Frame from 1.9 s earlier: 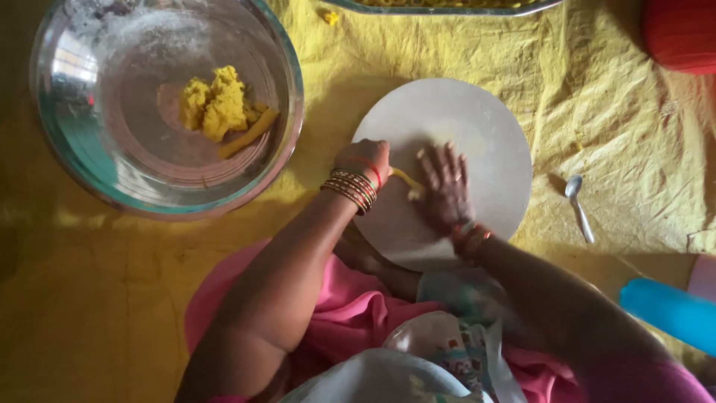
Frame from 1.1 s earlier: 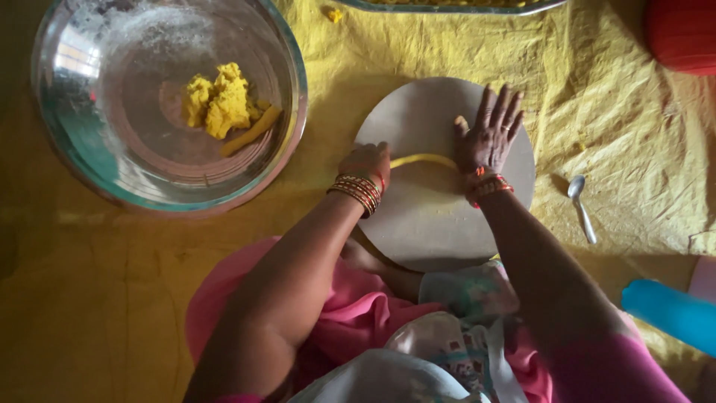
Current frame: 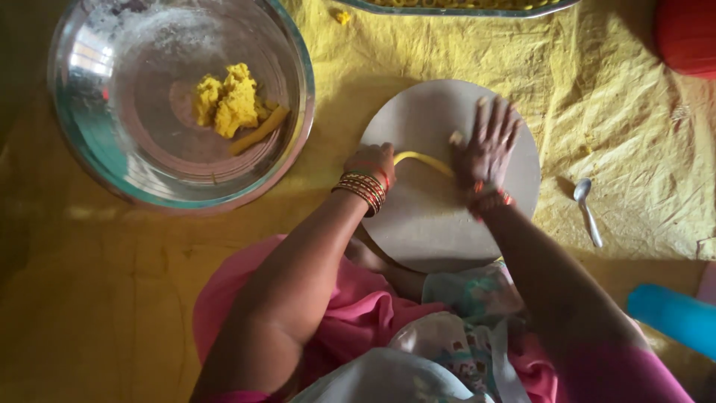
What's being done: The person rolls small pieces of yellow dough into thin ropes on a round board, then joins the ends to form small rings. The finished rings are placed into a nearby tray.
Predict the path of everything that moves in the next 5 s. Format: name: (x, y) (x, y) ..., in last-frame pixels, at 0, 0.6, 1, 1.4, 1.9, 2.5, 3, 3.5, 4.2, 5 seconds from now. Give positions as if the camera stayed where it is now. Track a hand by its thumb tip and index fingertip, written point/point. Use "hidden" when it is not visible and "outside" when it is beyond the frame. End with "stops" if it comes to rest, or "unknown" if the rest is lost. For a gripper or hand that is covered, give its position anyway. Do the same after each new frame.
long yellow dough rope: (416, 157) (410, 158) (412, 157) (409, 153) (403, 153) (415, 158) (424, 160) (412, 134) (396, 144) (389, 148)
left hand: (389, 170)/(384, 156) (384, 173)/(381, 161) (382, 170)/(381, 168) (385, 172)/(386, 168) (382, 172)/(383, 166) (393, 178)/(387, 159) (433, 146)/(414, 124) (423, 160)/(418, 157) (414, 168)/(415, 166) (412, 170)/(413, 169)
right hand: (453, 139)/(483, 104) (437, 156)/(467, 117) (435, 156)/(468, 119) (432, 110)/(466, 79) (415, 143)/(451, 111) (458, 146)/(495, 115) (453, 139)/(491, 104) (462, 107)/(499, 74) (456, 116)/(487, 78) (463, 118)/(494, 81)

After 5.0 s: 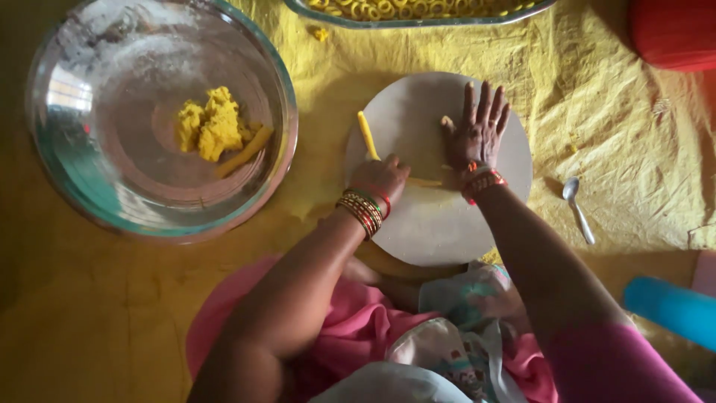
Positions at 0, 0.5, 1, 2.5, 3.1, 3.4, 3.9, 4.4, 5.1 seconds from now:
small yellow dough piece: hidden (453, 160) (453, 165) (456, 156) (460, 154) (454, 154) (471, 170) (464, 158) (458, 157)
left hand: (398, 176)/(399, 175) (395, 177)/(398, 175) (398, 185)/(401, 179) (390, 187)/(394, 176) (389, 189)/(394, 171) (394, 199)/(396, 173) (387, 193)/(388, 179) (392, 204)/(389, 174) (439, 181)/(433, 158)
right hand: (444, 121)/(472, 84) (454, 108)/(486, 72) (451, 117)/(484, 81) (449, 99)/(478, 56) (463, 93)/(487, 56) (437, 114)/(460, 75) (437, 120)/(470, 83) (463, 103)/(484, 81) (460, 160)/(452, 154)

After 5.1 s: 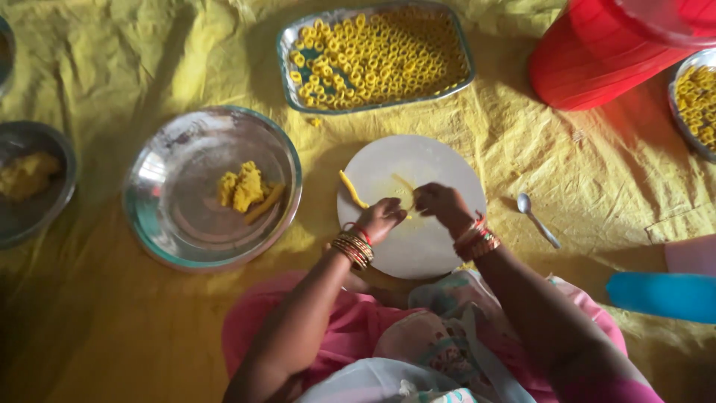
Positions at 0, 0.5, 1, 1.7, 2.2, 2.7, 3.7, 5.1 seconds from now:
small yellow dough piece: (407, 187) (428, 220) (413, 210) (414, 207) (409, 214) (420, 209) (410, 213) (415, 213)
left hand: (407, 212)/(402, 199) (413, 223)/(416, 224) (389, 206)/(395, 209) (397, 215)/(399, 214) (401, 217)/(406, 221) (391, 210)/(397, 211) (396, 205)/(403, 201) (402, 213)/(404, 208)
right hand: (419, 195)/(415, 194) (430, 219)/(425, 201) (427, 218)/(417, 217) (430, 202)/(416, 206) (413, 215)/(408, 202) (416, 208)/(416, 206) (425, 207)/(411, 216) (416, 213)/(414, 208)

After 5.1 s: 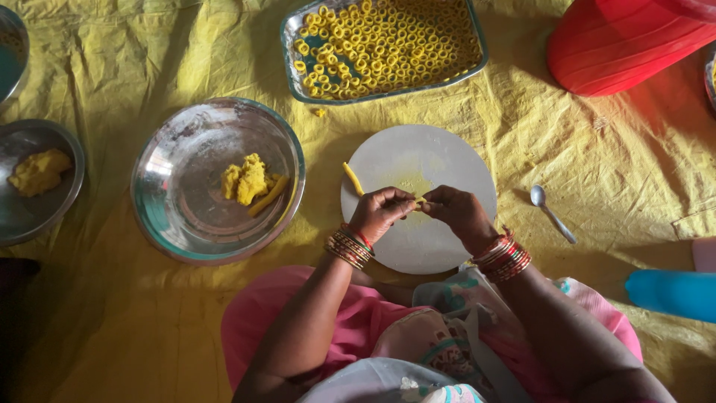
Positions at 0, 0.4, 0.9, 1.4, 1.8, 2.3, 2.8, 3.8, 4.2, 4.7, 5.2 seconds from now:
small yellow dough piece: (420, 201) (419, 203) (420, 204) (450, 241) hidden hidden hidden hidden hidden hidden hidden
small yellow dough piece: hidden hidden hidden hidden hidden (420, 217) (419, 213) (424, 199) (427, 203) stops
left hand: (410, 205)/(412, 201) (409, 204)/(412, 201) (411, 207)/(413, 204) (399, 212)/(405, 208) (399, 216)/(398, 211) (405, 209)/(403, 202) (406, 215)/(409, 207) (408, 210)/(411, 202) (423, 240)/(416, 204) stops
right hand: (424, 205)/(422, 201) (431, 200)/(423, 197) (427, 206)/(422, 202) (446, 232)/(441, 232) (409, 167)/(405, 155) (436, 219)/(430, 219) (441, 220)/(437, 216) (420, 174)/(423, 142) (425, 176)/(435, 145) (445, 182)/(455, 151) (431, 166)/(440, 135)

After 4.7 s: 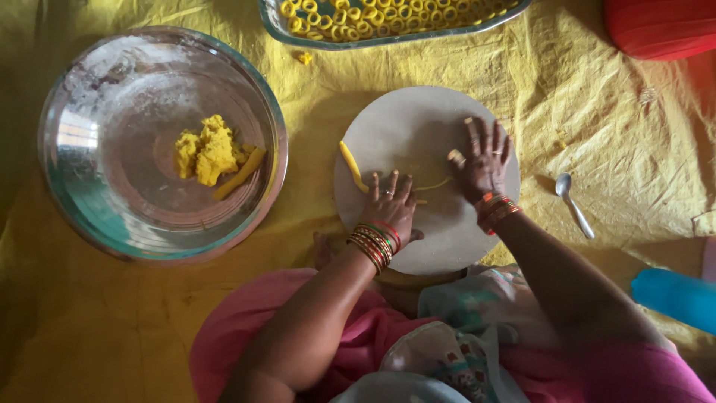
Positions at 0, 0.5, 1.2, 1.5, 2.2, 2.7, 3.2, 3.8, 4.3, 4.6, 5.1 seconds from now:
small yellow dough piece: (432, 186) (436, 186) (438, 176) (433, 186) (422, 195) (437, 183) (445, 212) (458, 223) (452, 234) (458, 226) (478, 222)
left hand: (423, 235)/(413, 189) (424, 237)/(413, 191) (418, 230)/(401, 187) (415, 225)/(401, 187) (416, 226)/(396, 190) (417, 221)/(397, 187) (439, 217)/(435, 206) (437, 231)/(435, 226) (443, 232)/(444, 228) (444, 230)/(446, 228) (422, 206)/(430, 203)
right hand: (452, 155)/(472, 116) (438, 131)/(457, 90) (424, 136)/(437, 91) (413, 173)/(422, 127) (414, 168)/(425, 123) (454, 174)/(458, 167) (462, 219)/(454, 215) (491, 243)/(470, 236) (470, 254)/(467, 240) (470, 242)/(469, 231) (493, 225)/(471, 224)

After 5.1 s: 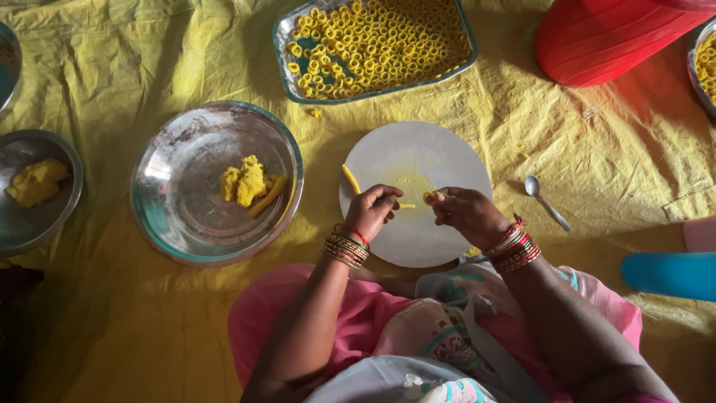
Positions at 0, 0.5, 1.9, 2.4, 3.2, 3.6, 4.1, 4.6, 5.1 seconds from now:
small yellow dough piece: (432, 197) (419, 206) (419, 209) (420, 211) (417, 209) (412, 212) (416, 213) (414, 212) (407, 208)
left hand: (394, 197)/(401, 195) (411, 202)/(413, 203) (407, 198)/(409, 208) (416, 209)/(416, 211) (418, 212)/(413, 211) (413, 211)/(408, 209) (414, 211)/(408, 209) (410, 215)/(404, 215) (401, 214)/(403, 215)
right hand: (440, 195)/(429, 202) (430, 204)/(420, 212) (426, 207)/(425, 201) (423, 210)/(420, 199) (424, 206)/(419, 199) (422, 212)/(414, 203) (423, 211)/(417, 202) (415, 214)/(410, 207) (417, 216)/(418, 208)

